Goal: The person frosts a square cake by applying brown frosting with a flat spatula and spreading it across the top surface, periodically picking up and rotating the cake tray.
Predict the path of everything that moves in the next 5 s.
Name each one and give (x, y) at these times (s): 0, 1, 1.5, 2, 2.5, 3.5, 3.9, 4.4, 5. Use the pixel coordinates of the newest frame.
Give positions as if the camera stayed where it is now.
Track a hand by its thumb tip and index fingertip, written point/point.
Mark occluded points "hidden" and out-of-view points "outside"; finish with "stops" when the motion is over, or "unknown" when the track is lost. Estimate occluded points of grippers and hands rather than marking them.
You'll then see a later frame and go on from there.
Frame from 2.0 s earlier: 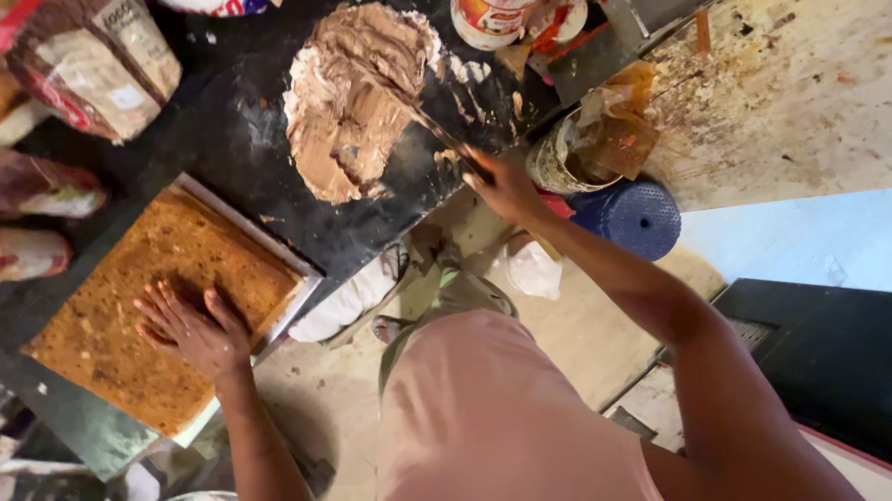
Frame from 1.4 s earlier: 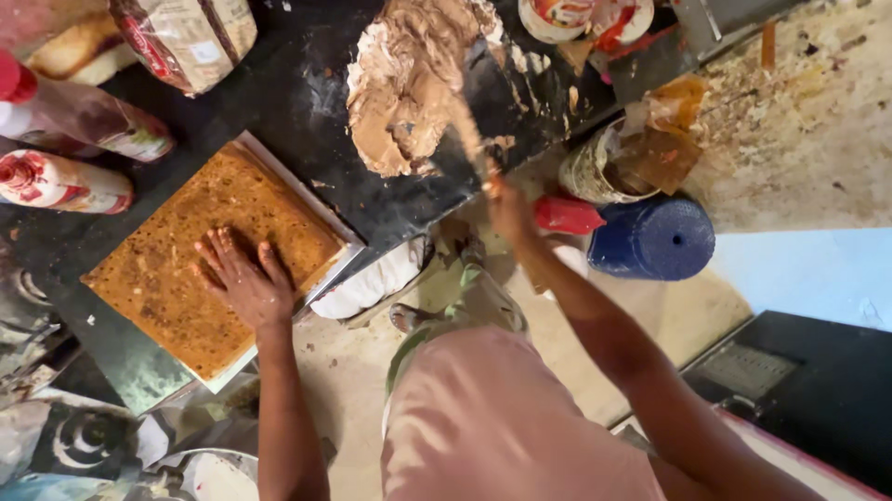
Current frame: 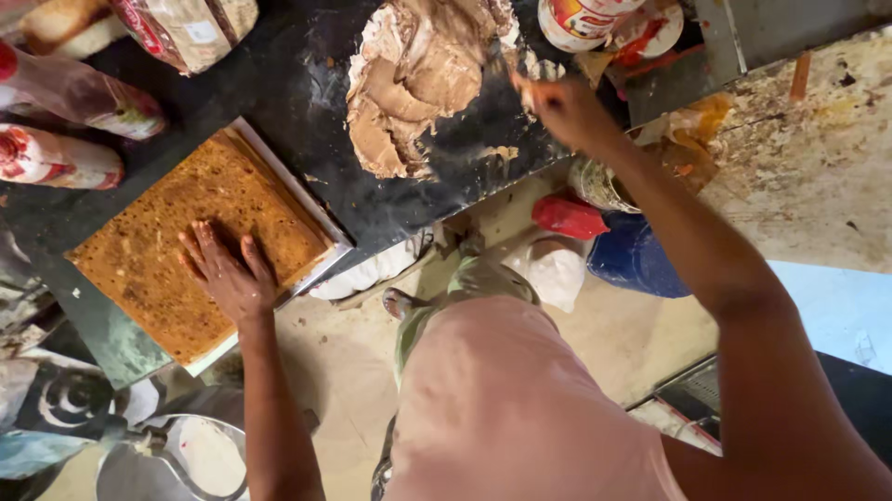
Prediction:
long flat spatula: (513, 77) (405, 137) (472, 105) (466, 87) (438, 167) (385, 133) (457, 128) (457, 128) (471, 102)
mound of brown frosting: (418, 81) (418, 58) (415, 66) (417, 71) (418, 77) (424, 62) (414, 62) (424, 70) (415, 61)
left hand: (247, 241)/(203, 228) (240, 228)/(194, 211) (246, 230)/(198, 212) (244, 235)/(189, 221) (243, 233)/(188, 217) (248, 230)/(193, 213) (248, 229)/(194, 215) (247, 234)/(193, 216) (239, 226)/(186, 205)
right hand: (530, 100)/(522, 94) (448, 190)/(439, 175) (486, 171)/(487, 162) (491, 117)/(502, 124) (466, 207)/(458, 197) (419, 178)/(409, 157) (495, 179)/(488, 166) (502, 150)/(500, 153) (501, 149)/(485, 124)

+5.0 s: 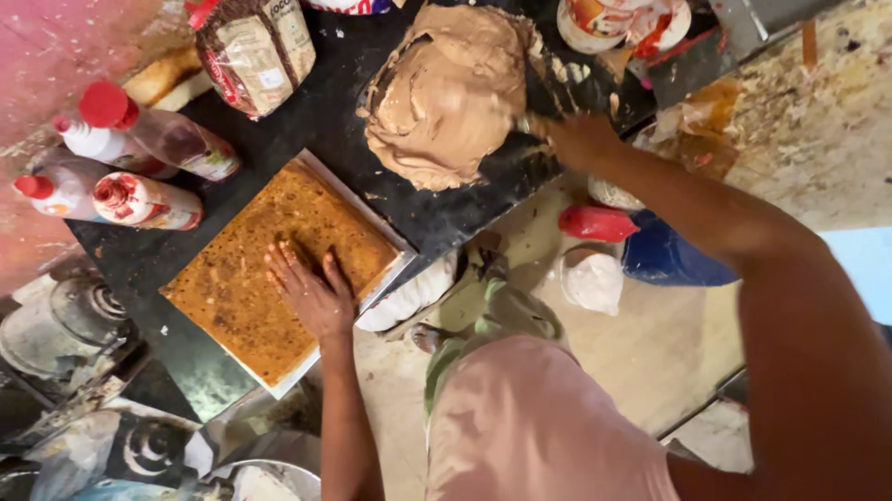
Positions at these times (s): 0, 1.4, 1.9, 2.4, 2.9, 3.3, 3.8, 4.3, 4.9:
long flat spatula: (513, 120) (536, 154) (542, 133) (578, 137) (490, 136) (545, 134) (524, 121) (483, 122) (485, 95)
mound of brown frosting: (449, 95) (445, 110) (447, 96) (452, 100) (439, 93) (435, 98) (431, 108) (425, 105) (433, 130)
left hand: (327, 255)/(279, 242) (334, 265)/(287, 257) (333, 252)/(291, 244) stops
right hand: (547, 157)/(527, 137) (589, 164)/(579, 162) (587, 192)/(575, 159) (593, 184)/(589, 166) (525, 189)/(513, 149) (575, 181)/(575, 174) (533, 150)/(527, 126) (532, 173)/(512, 143) (516, 106)/(501, 98)

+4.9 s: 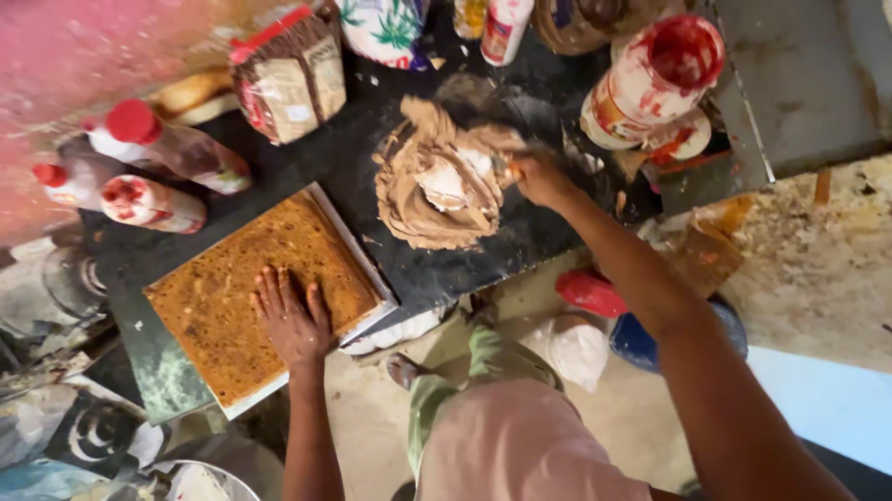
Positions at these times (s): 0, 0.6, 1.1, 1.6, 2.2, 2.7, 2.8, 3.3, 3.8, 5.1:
long flat spatula: (491, 159) (491, 216) (461, 202) (498, 201) (537, 175) (478, 201) (505, 170) (471, 203) (541, 196) (468, 183)
mound of brown frosting: (440, 178) (435, 174) (440, 150) (441, 145) (450, 155) (449, 168) (451, 166) (450, 155) (458, 163) (445, 154)
left hand: (312, 287)/(280, 271) (309, 282)/(275, 268) (303, 273)/(266, 257) (303, 274)/(267, 258) (308, 274)/(273, 256) (326, 242)/(300, 215) (327, 243)/(300, 216) (319, 236)/(294, 208) (325, 244)/(302, 214) (313, 256)/(290, 232)
right hand: (518, 174)/(506, 164) (516, 258)/(506, 238) (483, 234)/(482, 232) (539, 239)/(540, 240) (575, 214)/(571, 207) (502, 243)/(499, 233) (507, 218)/(511, 220) (488, 217)/(489, 232) (558, 236)/(554, 212) (496, 223)/(487, 188)

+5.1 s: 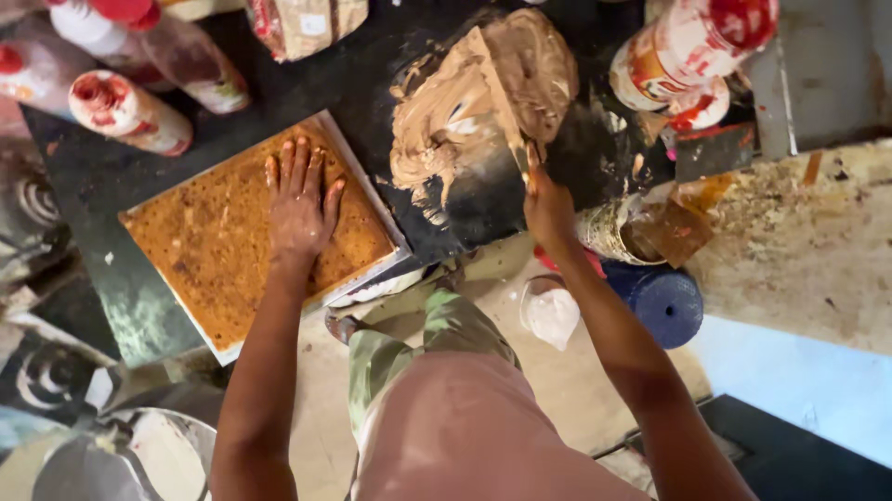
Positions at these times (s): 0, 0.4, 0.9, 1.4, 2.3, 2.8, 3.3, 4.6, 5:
long flat spatula: (513, 136) (468, 178) (575, 143) (471, 218) (518, 156) (559, 156) (478, 223) (486, 213) (544, 142)
mound of brown frosting: (481, 100) (500, 91) (532, 82) (524, 72) (497, 99) (501, 105) (528, 78) (540, 65) (536, 67)
left hand: (340, 185)/(317, 153) (338, 182)/(314, 147) (342, 173)/(320, 140) (348, 179)/(326, 140) (428, 220)/(403, 206) (420, 223)/(398, 211) (376, 248)/(377, 223) (359, 229)/(341, 187) (352, 236)/(340, 192)
right hand: (532, 184)/(532, 145) (489, 200)/(485, 185) (587, 192)/(580, 155) (501, 272)/(491, 246) (517, 193)/(521, 171) (572, 197)/(573, 171) (501, 268)/(498, 242) (517, 262)/(509, 260) (540, 174)/(538, 140)

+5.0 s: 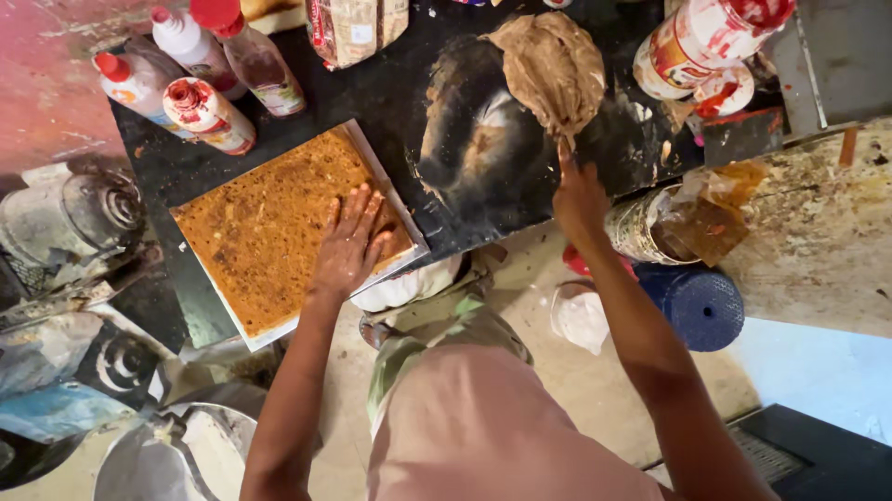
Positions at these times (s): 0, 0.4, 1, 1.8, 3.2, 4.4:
long flat spatula: (563, 142) (491, 128) (562, 146) (538, 201) (548, 174) (551, 166)
mound of brown frosting: (552, 72) (545, 77) (541, 65) (566, 81) (548, 97) (541, 88)
left hand: (386, 237)/(374, 196) (384, 245)/(363, 210) (378, 233)/(360, 198) (384, 230)/(367, 194) (380, 232)/(362, 196) (387, 223)/(368, 189)
right hand: (561, 173)/(557, 141) (513, 165)/(512, 154) (582, 191)/(579, 173) (556, 260)/(556, 241) (561, 225)/(558, 191) (577, 197)/(572, 189)

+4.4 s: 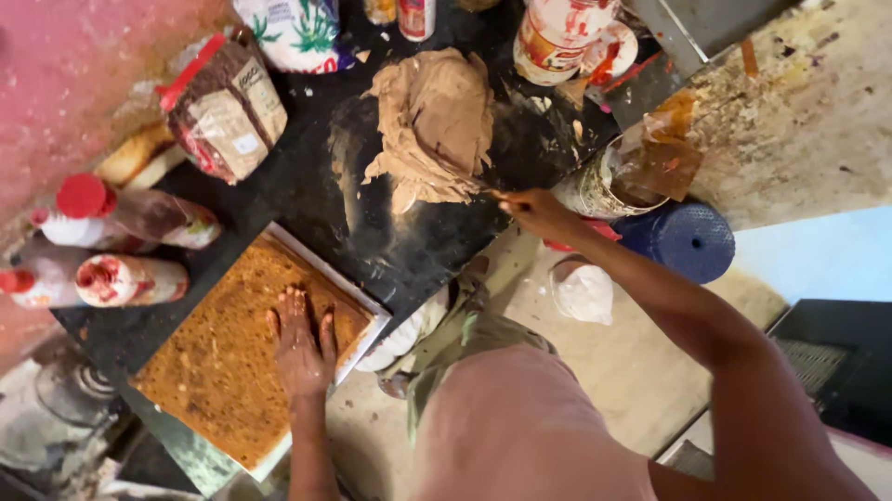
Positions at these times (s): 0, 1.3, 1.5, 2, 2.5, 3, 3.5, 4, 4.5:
long flat spatula: (474, 189) (540, 118) (497, 212) (467, 217) (501, 113) (480, 165) (496, 155) (478, 169) (471, 182)
mound of brown frosting: (435, 122) (438, 138) (430, 139) (422, 142) (424, 142) (420, 161) (402, 159) (418, 181) (412, 167)
right hand: (508, 209)/(502, 202) (556, 149)/(548, 135) (523, 234)/(513, 229) (502, 258)/(483, 230) (518, 133)/(510, 121) (518, 191)/(496, 167) (532, 190)/(512, 161) (508, 172)/(491, 168) (507, 208)/(500, 201)

